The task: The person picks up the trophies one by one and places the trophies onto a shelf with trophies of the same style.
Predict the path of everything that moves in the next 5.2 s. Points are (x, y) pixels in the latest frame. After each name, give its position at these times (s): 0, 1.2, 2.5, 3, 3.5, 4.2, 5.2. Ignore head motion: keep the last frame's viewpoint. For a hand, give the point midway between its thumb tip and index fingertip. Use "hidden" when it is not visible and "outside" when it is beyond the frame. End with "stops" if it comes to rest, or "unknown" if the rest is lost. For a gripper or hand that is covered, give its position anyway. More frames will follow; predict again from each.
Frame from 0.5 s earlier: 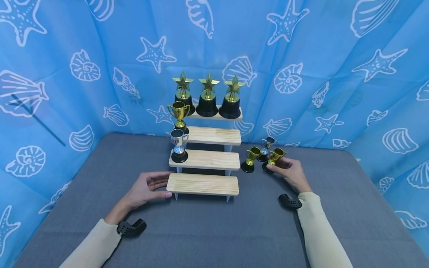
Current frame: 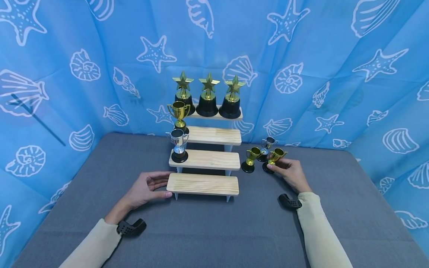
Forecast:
gold cup trophy with black base: (273, 160) (276, 157) (274, 148) (270, 149) (265, 149) (249, 138) (215, 122)
right hand: (272, 162) (276, 159) (272, 150) (268, 150) (263, 151) (247, 141) (213, 127)

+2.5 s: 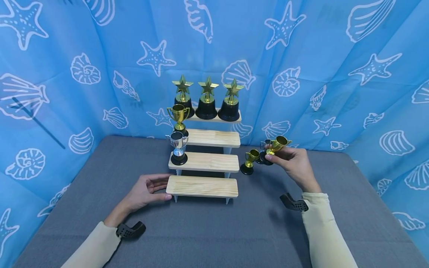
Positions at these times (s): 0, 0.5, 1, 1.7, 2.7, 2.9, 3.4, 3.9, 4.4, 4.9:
gold cup trophy with black base: (273, 150) (269, 151) (264, 151) (248, 140) (214, 125) (210, 125) (206, 125) stops
right hand: (271, 151) (266, 152) (261, 153) (245, 143) (212, 129) (209, 131) (205, 131) stops

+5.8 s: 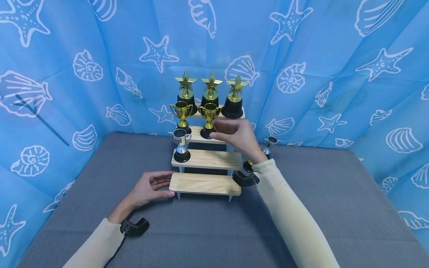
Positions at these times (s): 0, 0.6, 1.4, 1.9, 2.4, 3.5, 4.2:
right hand: (216, 128) (230, 134) (256, 142) (262, 140) (268, 141) (258, 157) (256, 161)

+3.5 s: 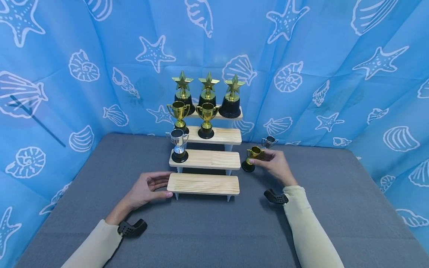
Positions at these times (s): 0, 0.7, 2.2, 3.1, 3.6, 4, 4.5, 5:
gold cup trophy with black base: (251, 159) (251, 159) (252, 157) (258, 146) (259, 142) (261, 139) (259, 139) (254, 132)
right hand: (256, 157) (254, 161) (254, 160) (257, 149) (258, 145) (259, 142) (257, 142) (252, 135)

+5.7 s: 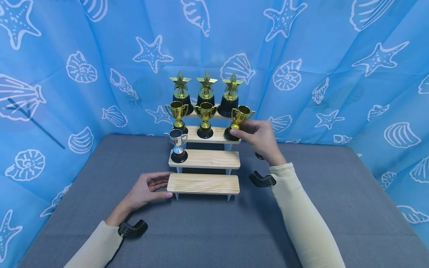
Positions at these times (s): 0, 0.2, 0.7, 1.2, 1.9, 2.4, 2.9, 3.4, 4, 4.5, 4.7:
right hand: (235, 128) (233, 128) (233, 127) (231, 127) (232, 127) (237, 128) (244, 133) (251, 134) (272, 128) (283, 129) (283, 131)

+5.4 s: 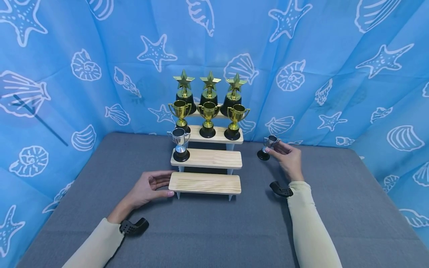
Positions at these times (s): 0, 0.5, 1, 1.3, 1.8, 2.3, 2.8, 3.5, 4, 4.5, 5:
silver cup trophy with black base: (267, 147) (267, 147) (267, 147) (267, 147) (266, 147) (267, 140) (266, 136) (261, 134) (251, 137) (246, 139) (243, 139)
right hand: (275, 144) (269, 148) (268, 150) (269, 150) (268, 149) (268, 143) (266, 140) (260, 138) (252, 142) (248, 145) (244, 146)

